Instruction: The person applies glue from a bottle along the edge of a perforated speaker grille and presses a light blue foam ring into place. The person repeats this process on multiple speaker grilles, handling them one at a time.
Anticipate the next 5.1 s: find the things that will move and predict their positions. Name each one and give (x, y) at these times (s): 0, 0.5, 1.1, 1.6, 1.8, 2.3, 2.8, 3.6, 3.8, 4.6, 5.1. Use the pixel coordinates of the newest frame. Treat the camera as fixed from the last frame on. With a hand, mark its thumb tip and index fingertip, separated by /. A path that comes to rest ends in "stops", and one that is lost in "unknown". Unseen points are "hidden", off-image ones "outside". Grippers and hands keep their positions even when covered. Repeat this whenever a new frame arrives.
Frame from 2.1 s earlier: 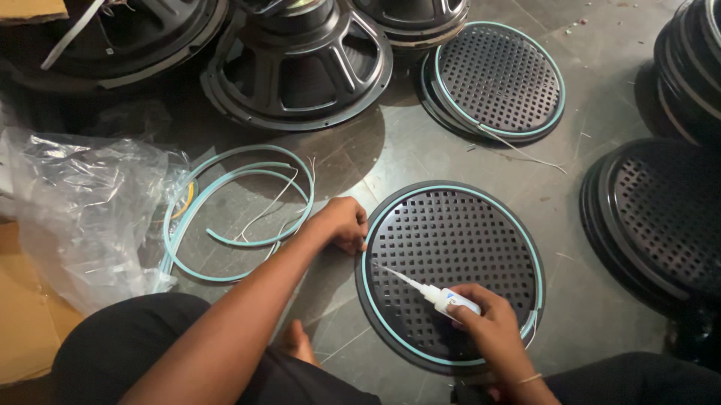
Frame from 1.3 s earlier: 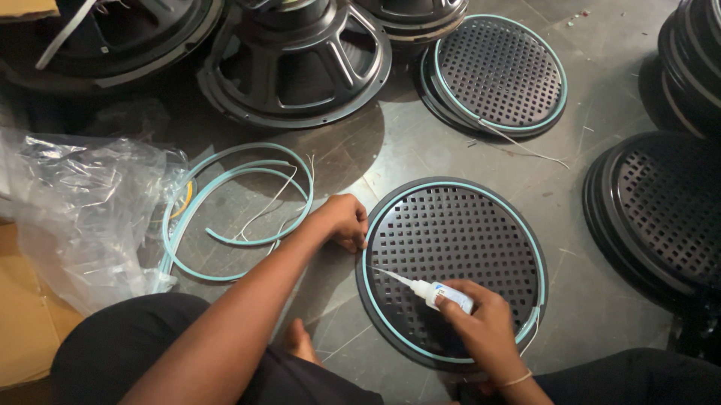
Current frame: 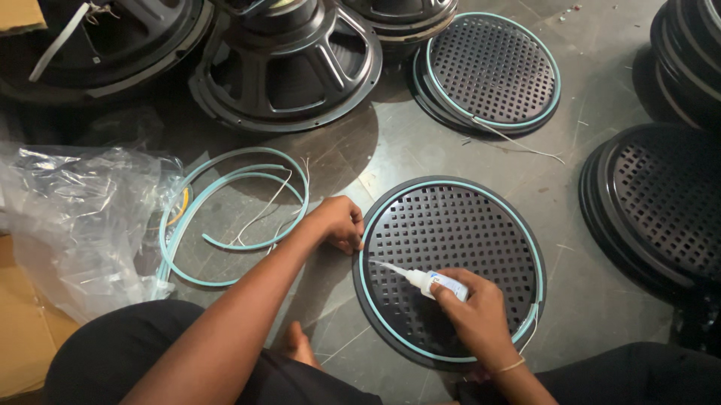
white glue bottle with long nozzle: (439, 285) (436, 275) (440, 280) (559, 253) (586, 266) (580, 267) (579, 267) (583, 267) (587, 268) (446, 280) (443, 283)
left hand: (358, 248)/(355, 237) (358, 248)/(355, 236) (359, 246)/(356, 235) (366, 223)/(359, 220) (368, 224)/(358, 220) (363, 235)/(358, 220) (376, 209)/(362, 223) (364, 230)/(362, 220) (364, 229)/(362, 219) (359, 238)/(357, 222) (358, 233)/(355, 227)
right hand: (436, 288)/(437, 278) (433, 277)/(436, 268) (439, 282)/(437, 274) (553, 268)/(559, 249) (569, 268)/(591, 260) (569, 278)/(592, 270) (549, 287)/(543, 289) (560, 271)/(597, 266) (569, 264)/(590, 262) (445, 294)/(445, 270) (445, 294)/(441, 276)

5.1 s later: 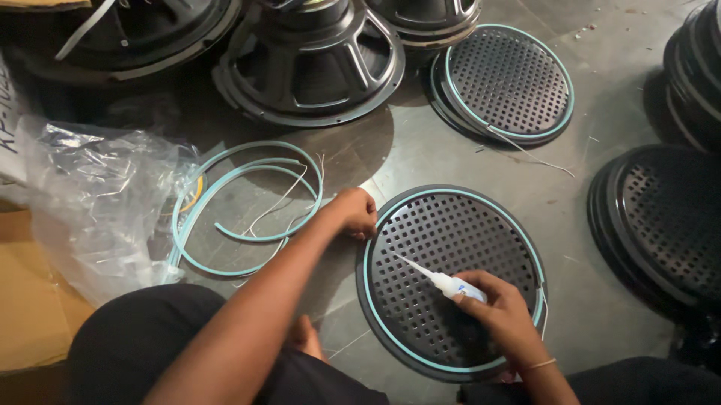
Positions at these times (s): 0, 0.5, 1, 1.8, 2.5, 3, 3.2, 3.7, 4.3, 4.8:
white glue bottle with long nozzle: (456, 288) (452, 286) (448, 283) (447, 282) (460, 283) (507, 262) (590, 244) (595, 271) stops
right hand: (457, 299)/(453, 281) (451, 295)/(448, 277) (444, 291)/(444, 278) (442, 285)/(444, 275) (456, 289)/(453, 280) (509, 276)/(508, 255) (581, 258)/(600, 245) (583, 275)/(604, 270) (378, 330)/(380, 294) (360, 351)/(369, 300)

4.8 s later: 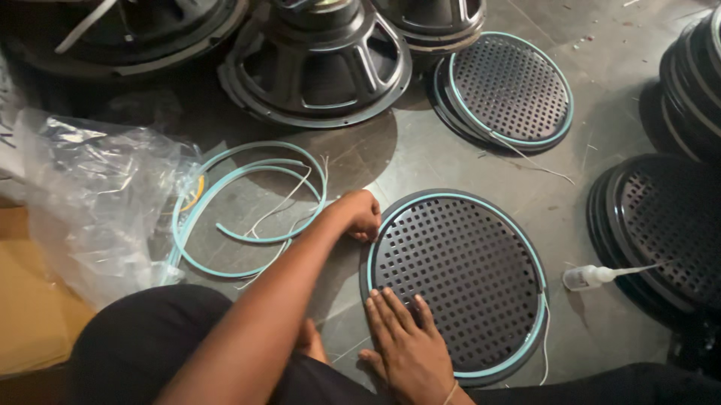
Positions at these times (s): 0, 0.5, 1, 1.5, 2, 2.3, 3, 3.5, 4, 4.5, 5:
right hand: (365, 351)/(374, 300) (365, 348)/(374, 295) (349, 326)/(369, 274) (352, 325)/(371, 274) (353, 322)/(372, 274) (354, 320)/(373, 273) (355, 320)/(374, 273) (356, 320)/(374, 272) (356, 320)/(374, 272) (357, 321)/(375, 273) (361, 316)/(376, 269)

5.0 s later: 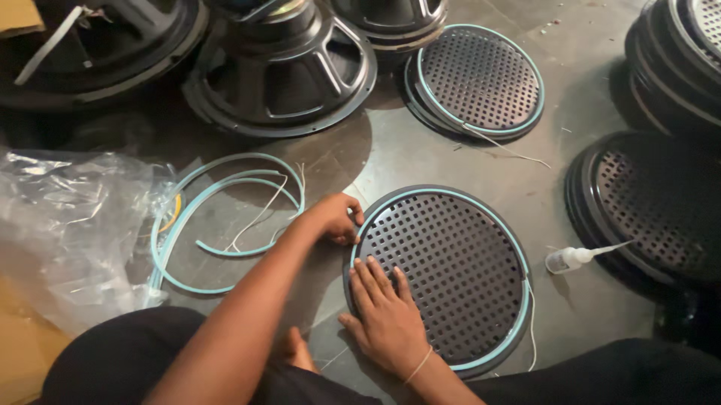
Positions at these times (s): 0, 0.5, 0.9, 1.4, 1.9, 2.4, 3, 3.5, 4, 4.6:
light blue foam ring: (429, 190) (429, 190) (430, 193) (432, 195) (442, 189) (443, 186) (424, 192) (420, 192) (432, 194) (432, 194)
left hand: (357, 243)/(360, 225) (360, 240)/(362, 225) (367, 232)/(358, 229) (366, 232)/(359, 227) (365, 229)/(358, 226) (362, 232)/(359, 226) (348, 250)/(339, 248) (346, 253)/(347, 251) (351, 259)/(343, 254) (352, 261)/(344, 253)
right hand: (343, 319)/(355, 271) (368, 289)/(374, 252) (469, 213)/(471, 201) (487, 212)/(485, 202) (501, 203)/(497, 197) (506, 200)/(503, 194) (431, 237)/(433, 234) (351, 320)/(349, 306) (350, 318)/(348, 291) (355, 323)/(353, 292)

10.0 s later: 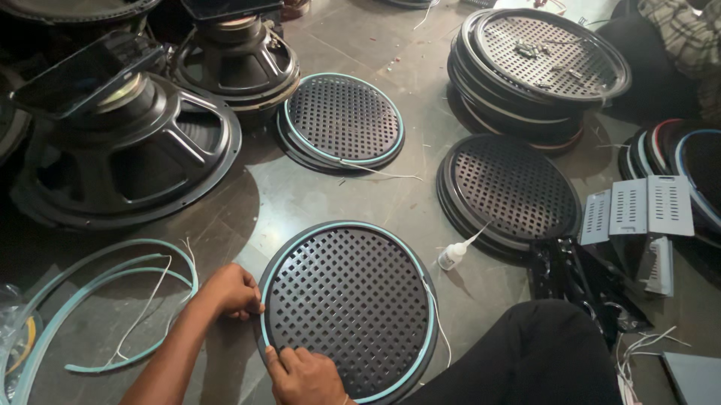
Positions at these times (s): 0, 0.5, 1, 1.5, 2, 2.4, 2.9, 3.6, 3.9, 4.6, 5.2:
white glue bottle with long nozzle: (453, 255) (453, 255) (453, 255) (453, 255) (453, 255) (453, 255) (448, 245) (328, 282) (336, 290) (325, 294) (317, 294)
light blue foam ring: (346, 224) (346, 224) (346, 224) (346, 224) (332, 217) (334, 218) (335, 221) (332, 221) stops
left hand: (262, 308)/(255, 304) (262, 308)/(255, 304) (270, 298)/(263, 299) (265, 307)/(252, 307) (252, 280)/(247, 289) (260, 265)/(257, 262) (266, 256)/(264, 255) (261, 285)/(258, 281) stops
right hand: (280, 368)/(272, 347) (279, 370)/(270, 348) (281, 371)/(271, 346) (275, 371)/(266, 346) (405, 282)/(416, 270) (413, 275)/(421, 273) (436, 254)/(456, 244) (334, 296)/(337, 278) (341, 297)/(339, 285) (328, 299)/(328, 288) (321, 295)/(325, 288)

